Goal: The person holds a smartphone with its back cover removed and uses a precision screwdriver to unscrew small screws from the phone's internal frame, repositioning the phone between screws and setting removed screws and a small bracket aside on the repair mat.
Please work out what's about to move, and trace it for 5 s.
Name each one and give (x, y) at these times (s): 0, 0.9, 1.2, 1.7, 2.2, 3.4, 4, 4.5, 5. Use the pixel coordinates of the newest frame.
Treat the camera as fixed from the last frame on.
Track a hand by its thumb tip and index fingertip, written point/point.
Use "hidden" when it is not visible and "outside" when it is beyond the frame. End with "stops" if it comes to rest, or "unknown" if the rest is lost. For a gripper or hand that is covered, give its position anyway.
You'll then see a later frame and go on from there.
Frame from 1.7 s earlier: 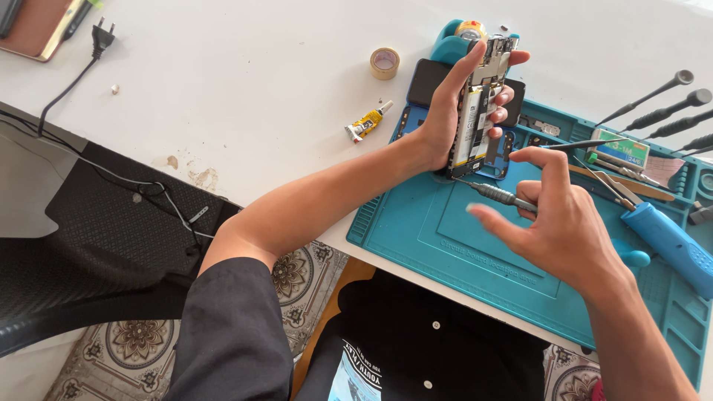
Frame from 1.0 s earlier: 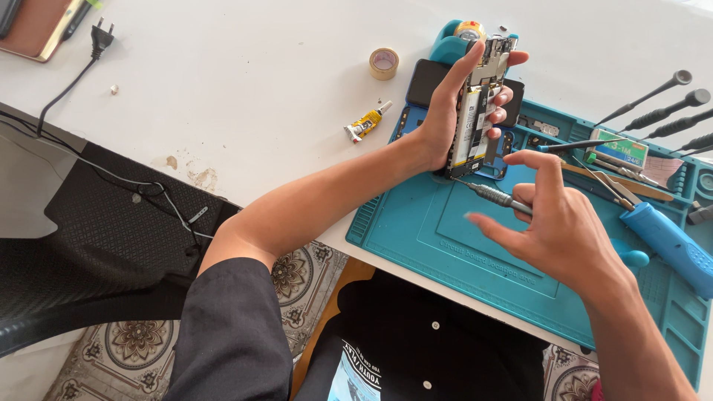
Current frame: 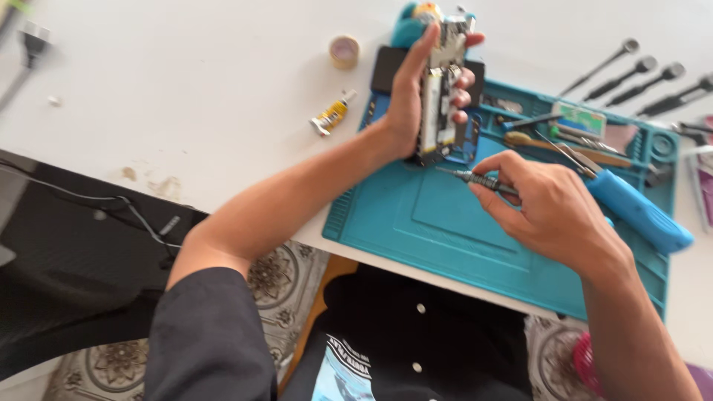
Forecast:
opened smartphone: (442, 89) (446, 91) (447, 91) (442, 92) (440, 95) (429, 95) (429, 99) (438, 103) (450, 111)
precision screwdriver with ribbed grip: (490, 184) (471, 184) (469, 186) (465, 186) (506, 212) (463, 172) (457, 176) (456, 181) (479, 193)
left hand: (427, 29)/(481, 37) (432, 31)/(490, 40) (433, 31)/(491, 40) (429, 30)/(487, 39) (425, 34)/(485, 42) (401, 31)/(472, 47) (400, 33)/(473, 48) (409, 39)/(477, 53) (433, 49)/(494, 61)
right hand: (478, 192)/(486, 173) (462, 192)/(458, 169) (457, 194)/(455, 170) (455, 192)/(452, 169) (500, 215)/(490, 187) (451, 183)/(449, 160) (441, 182)/(448, 168) (453, 190)/(445, 173) (456, 210)/(490, 162)

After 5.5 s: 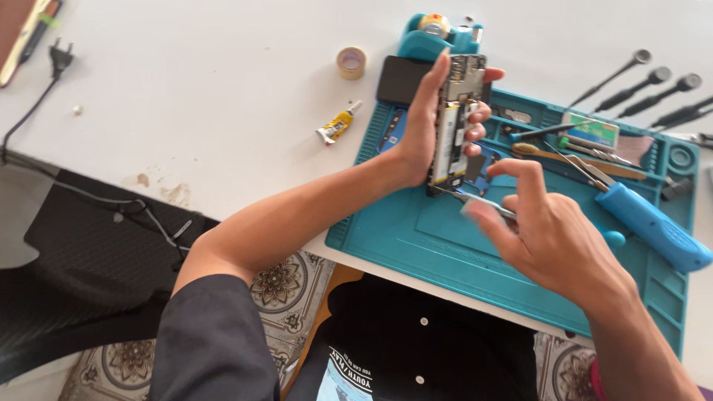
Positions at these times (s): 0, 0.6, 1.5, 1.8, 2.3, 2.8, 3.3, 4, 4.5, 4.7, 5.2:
opened smartphone: (457, 123) (447, 121) (431, 110) (434, 111) (438, 111) (441, 113) (443, 114) (441, 113) (445, 114) (442, 114) (435, 112)
precision screwdriver with ribbed grip: (486, 205) (496, 203) (497, 236) (513, 220) (537, 160) (598, 143) (597, 154) stops
thin dark blue pry tool: (559, 170) (559, 170) (559, 170) (559, 170) (559, 170) (559, 170) (559, 170) (548, 164) (538, 159) (510, 163) (505, 164)
left hand: (439, 56)/(503, 76) (426, 55)/(494, 74) (407, 40)/(489, 60) (406, 47)/(488, 61) (413, 46)/(493, 63) (418, 49)/(495, 66) (423, 46)/(497, 67) (419, 48)/(495, 66) (425, 48)/(500, 65) (422, 47)/(498, 65) (413, 44)/(490, 65)
right hand: (470, 211)/(503, 163) (462, 213)/(479, 167) (478, 238)/(439, 200) (475, 227)/(466, 182) (501, 164)/(512, 148) (573, 148)/(581, 129) (542, 178)/(541, 165) (524, 171)/(528, 160) (509, 159)/(511, 147) (505, 167)/(496, 155) (489, 162)/(478, 157)

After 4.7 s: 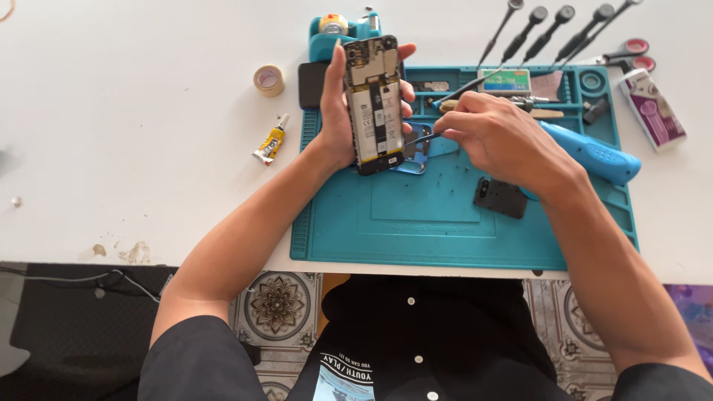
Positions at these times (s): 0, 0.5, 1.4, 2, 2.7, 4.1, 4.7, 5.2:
opened smartphone: (374, 105) (367, 105) (365, 105) (365, 104) (367, 104) (394, 106) stops
thin dark blue pry tool: (439, 134) (435, 136) (431, 134) (431, 134) (428, 134) (467, 110) (447, 121) (446, 109)
left hand: (333, 49)/(412, 45) (324, 49)/(405, 47) (322, 51)/(403, 49) (323, 51)/(404, 48) (324, 51)/(405, 49) (356, 55)/(427, 53) (350, 52)/(425, 52) (350, 54)/(424, 51)
right hand: (448, 137)/(437, 129) (434, 137)/(423, 135) (426, 137)/(417, 139) (426, 139)/(418, 140) (427, 139)/(420, 142) (466, 116)/(477, 115) (450, 117)/(455, 111) (453, 97)/(451, 99)

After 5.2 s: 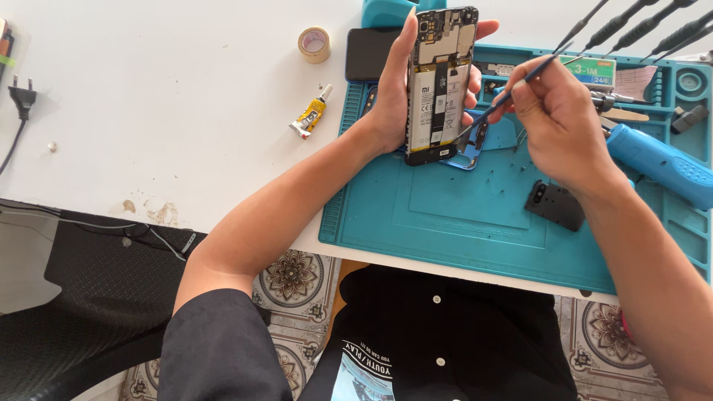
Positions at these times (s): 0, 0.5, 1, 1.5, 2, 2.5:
opened smartphone: (440, 86) (437, 86) (437, 86) (429, 82) (418, 76) (418, 76)
precision screwdriver with ribbed grip: (594, 100) (594, 100) (594, 100) (594, 100) (594, 100) (562, 96)
thin dark blue pry tool: (507, 97) (503, 90) (501, 95) (676, 30) (598, 95) (575, 85)
left hand: (406, 23)/(488, 27) (400, 22)/(484, 25) (398, 23)/(483, 26) (390, 20)/(474, 20) (370, 16)/(455, 6) (372, 12)/(459, 2)
right hand: (514, 83)/(509, 85) (504, 80)/(497, 86) (505, 83)/(499, 84) (643, 44)/(625, 47) (573, 106)/(586, 87) (557, 102)/(578, 91)

